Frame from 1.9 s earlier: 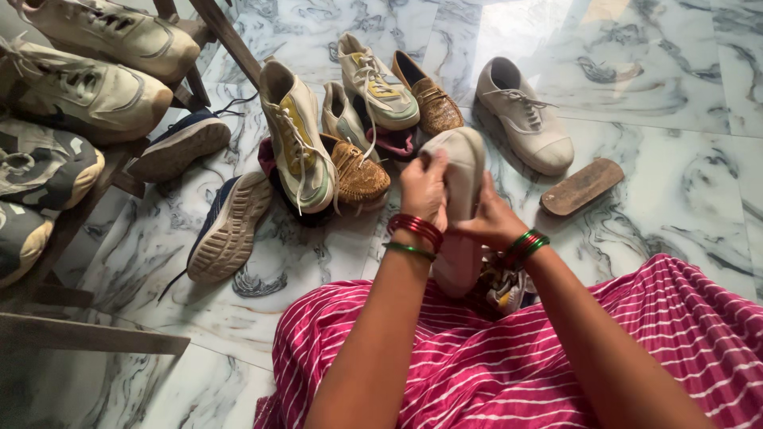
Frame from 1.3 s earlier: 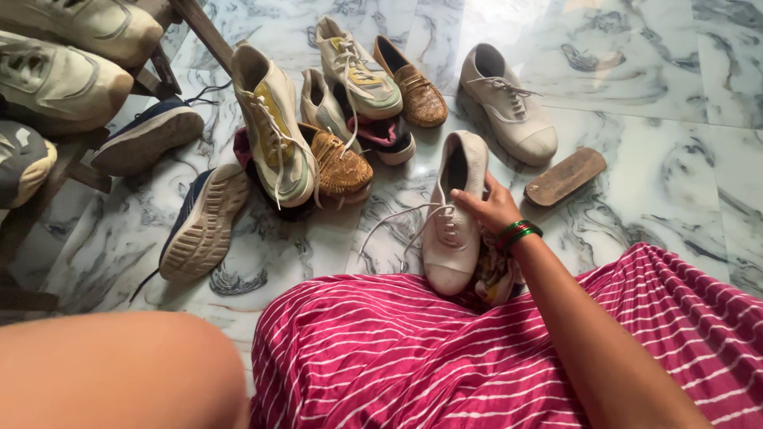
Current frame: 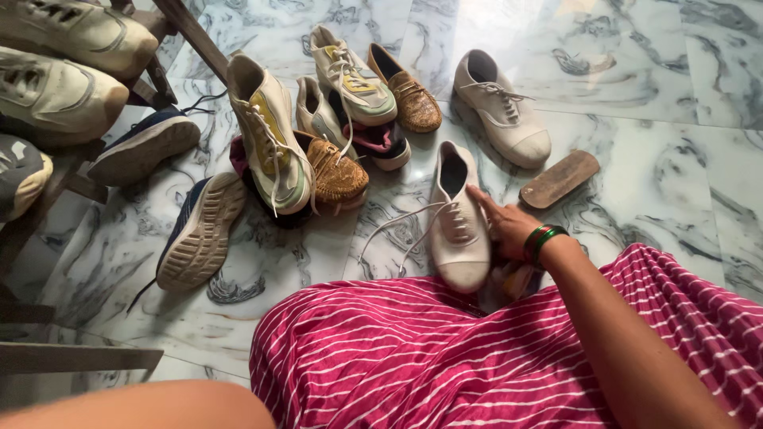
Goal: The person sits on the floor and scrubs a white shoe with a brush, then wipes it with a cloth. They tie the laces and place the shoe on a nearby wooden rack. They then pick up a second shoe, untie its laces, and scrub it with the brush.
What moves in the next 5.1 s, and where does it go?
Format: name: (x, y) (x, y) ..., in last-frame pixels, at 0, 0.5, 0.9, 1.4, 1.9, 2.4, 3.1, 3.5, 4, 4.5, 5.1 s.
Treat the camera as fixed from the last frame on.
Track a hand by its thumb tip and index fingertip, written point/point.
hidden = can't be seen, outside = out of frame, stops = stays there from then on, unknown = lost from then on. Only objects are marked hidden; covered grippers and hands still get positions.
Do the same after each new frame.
white lace-up shoe: (459, 219) (504, 217) (496, 217) (456, 225) (445, 231) (418, 236) (423, 244) stops
crumpled patterned cloth: (513, 276) (606, 243) (574, 255) stops
left hand: (239, 141)/(233, 138) (424, 208)/(425, 190) (431, 239)/(422, 232) (402, 196)/(401, 198) (329, 167)/(324, 155) (380, 174)/(392, 162) (439, 201)/(442, 207) (430, 193)/(427, 211) (428, 196)/(412, 185) (425, 194)/(422, 192) (418, 193)/(417, 195)
right hand: (500, 253)/(469, 187) (580, 216)/(567, 200) (503, 212)/(513, 186) (456, 243)/(441, 223) (466, 186)/(462, 190) (471, 164)/(457, 168) (444, 181)/(437, 172) (441, 187)/(431, 181) (436, 192)/(427, 185) (438, 190)/(433, 170) (432, 200)/(424, 186)

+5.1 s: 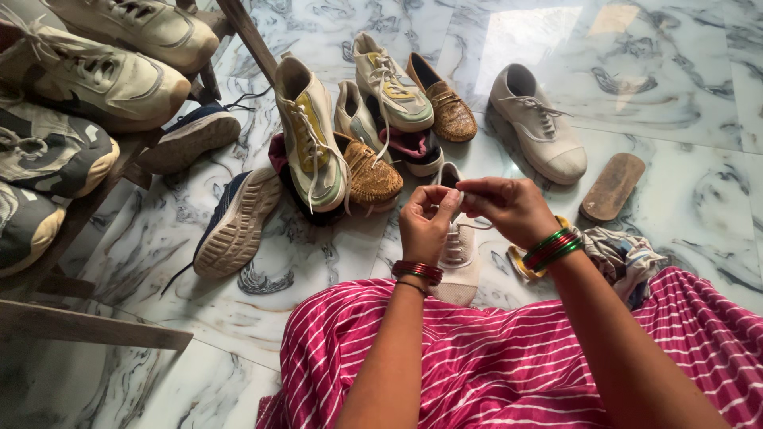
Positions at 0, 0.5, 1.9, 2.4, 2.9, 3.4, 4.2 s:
left hand: (455, 193)/(453, 195) (452, 193)/(452, 196) (415, 182)/(413, 182) (408, 182)/(406, 183) (390, 187)/(390, 189) (356, 197)/(353, 197) (328, 213)/(328, 218)
right hand: (467, 201)/(459, 187) (468, 203)/(461, 195) (503, 167)/(500, 159) (533, 155)/(529, 148) (560, 156)/(559, 153) (589, 168)/(589, 166) (617, 189)/(622, 187)

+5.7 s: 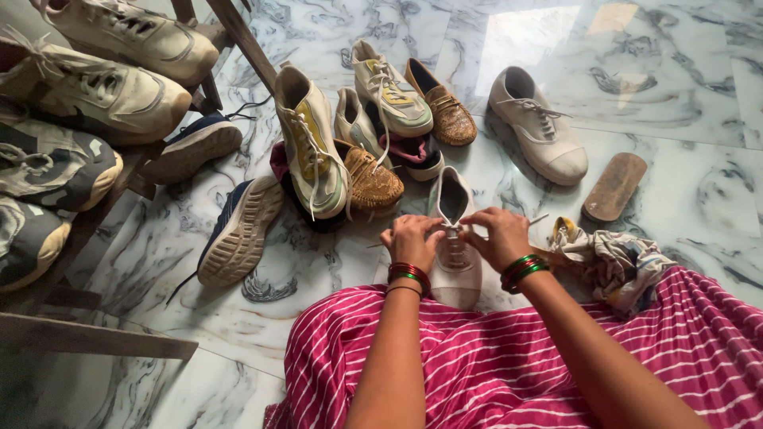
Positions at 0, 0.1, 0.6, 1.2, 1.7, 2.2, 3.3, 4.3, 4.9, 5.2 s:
left hand: (443, 234)/(441, 223) (441, 235)/(439, 224) (437, 231)/(433, 229) (441, 226)/(434, 230) (448, 213)/(450, 216) (455, 217)/(458, 212) (455, 219)/(447, 222) (457, 217)/(446, 221) (452, 214)/(442, 223) (449, 214)/(440, 223)
right hand: (462, 233)/(463, 224) (462, 237)/(462, 229) (467, 232)/(468, 232) (472, 230)/(479, 230) (471, 209)/(462, 214) (463, 216)/(455, 210) (463, 215)/(461, 206) (466, 235)/(465, 227) (457, 236)/(463, 219) (458, 234)/(459, 223)

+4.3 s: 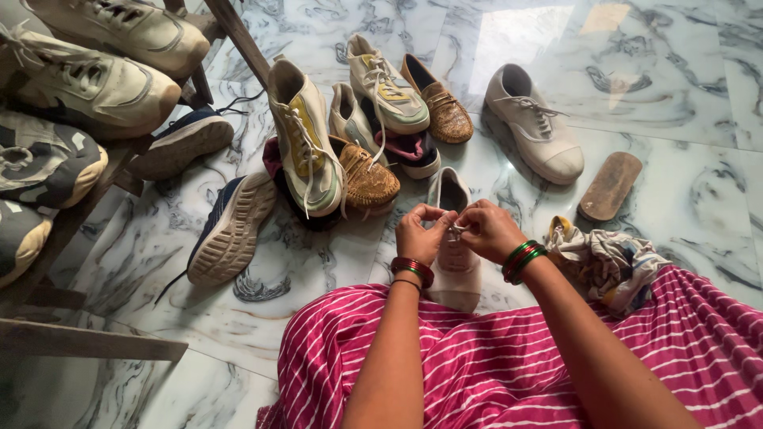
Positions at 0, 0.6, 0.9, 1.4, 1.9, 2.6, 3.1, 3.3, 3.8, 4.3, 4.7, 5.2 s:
white lace-up shoe: (453, 244) (454, 244) (455, 244) (455, 240) (455, 241) (456, 243) (457, 242) (456, 238) (472, 224) (476, 218) (474, 217) (472, 204)
white lace-up shoe: (534, 124) (534, 124) (534, 124) (534, 124) (534, 124) (534, 124) (534, 124) (534, 124) (536, 126) (535, 128) (533, 163) (526, 174)
left hand: (456, 214)/(444, 218) (450, 211)/(440, 220) (447, 211)/(438, 220) (429, 213)/(422, 222) (430, 211)/(426, 219) (424, 213)/(419, 223) (457, 239)/(420, 229) (479, 267)/(420, 222) (496, 246)/(440, 206) (500, 241)/(447, 204) (493, 243)/(445, 209) (478, 244)/(445, 237)
right hand: (463, 232)/(462, 225) (456, 234)/(461, 216) (457, 232)/(458, 221) (486, 222)/(488, 221) (497, 214)/(496, 217) (499, 217)/(503, 220) (521, 211)/(526, 204) (540, 206)/(558, 195) (541, 182)/(582, 149) (533, 184)/(561, 160) (529, 225)/(557, 202) (525, 217)/(550, 212)

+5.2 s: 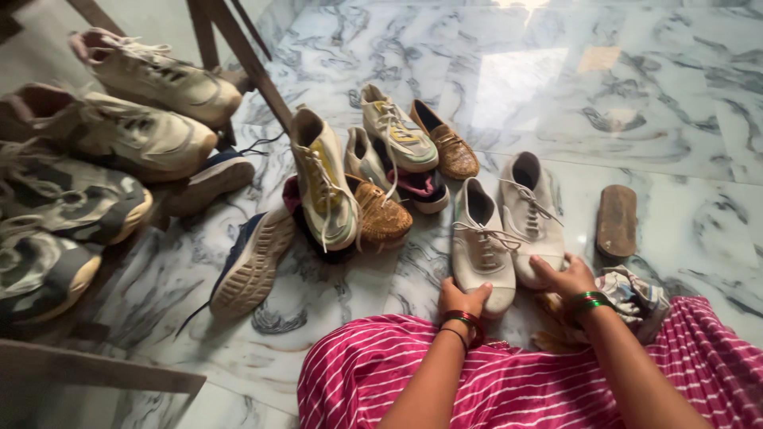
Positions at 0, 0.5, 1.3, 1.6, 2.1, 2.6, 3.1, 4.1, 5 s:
white lace-up shoe: (482, 247) (496, 253) (294, 162) (13, 63) outside outside outside outside outside
white lace-up shoe: (532, 219) (545, 220) (389, 72) outside outside outside outside outside outside
left hand: (490, 287)/(457, 278) (498, 283)/(489, 276) (327, 222)/(316, 209) (108, 159)/(126, 156) outside outside outside outside outside
right hand: (534, 259)/(559, 253) (573, 247)/(569, 253) (451, 111)/(445, 115) (305, 17)/(308, 29) outside outside outside outside outside

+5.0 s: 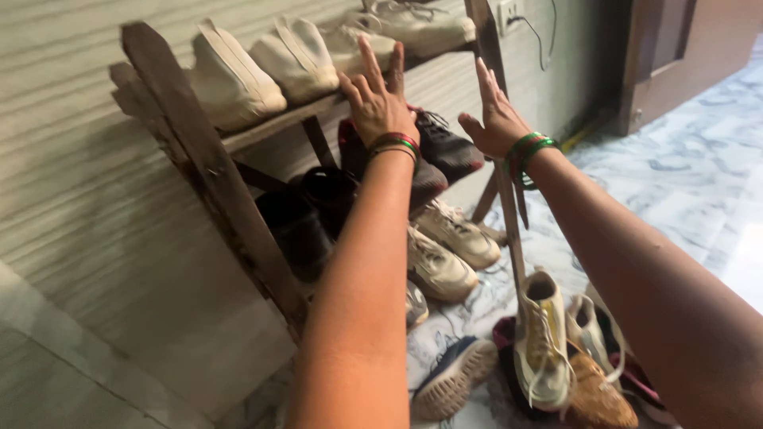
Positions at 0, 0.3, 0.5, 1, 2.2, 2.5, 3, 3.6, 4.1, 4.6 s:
white and yellow sneaker: (541, 340) (541, 340) (541, 340) (541, 340) (589, 303) (594, 301) (584, 308) (732, 359) outside outside
white and yellow sneaker: (606, 316) (606, 316) (606, 316) (606, 316) (637, 296) (651, 293) outside outside outside outside
left hand: (412, 114)/(396, 40) (435, 140)/(411, 81) (474, 193)/(450, 154) (555, 291)/(543, 272) (566, 366)/(529, 323) (564, 363)/(524, 311) (549, 344)/(490, 310) (608, 366)/(564, 359) outside (658, 409)/(621, 405)
right hand: (462, 118)/(483, 59) (529, 177)/(542, 142) (576, 203)/(582, 181) (674, 330)/(676, 309) (647, 331)/(654, 347) (664, 328)/(661, 336) outside outside outside outside

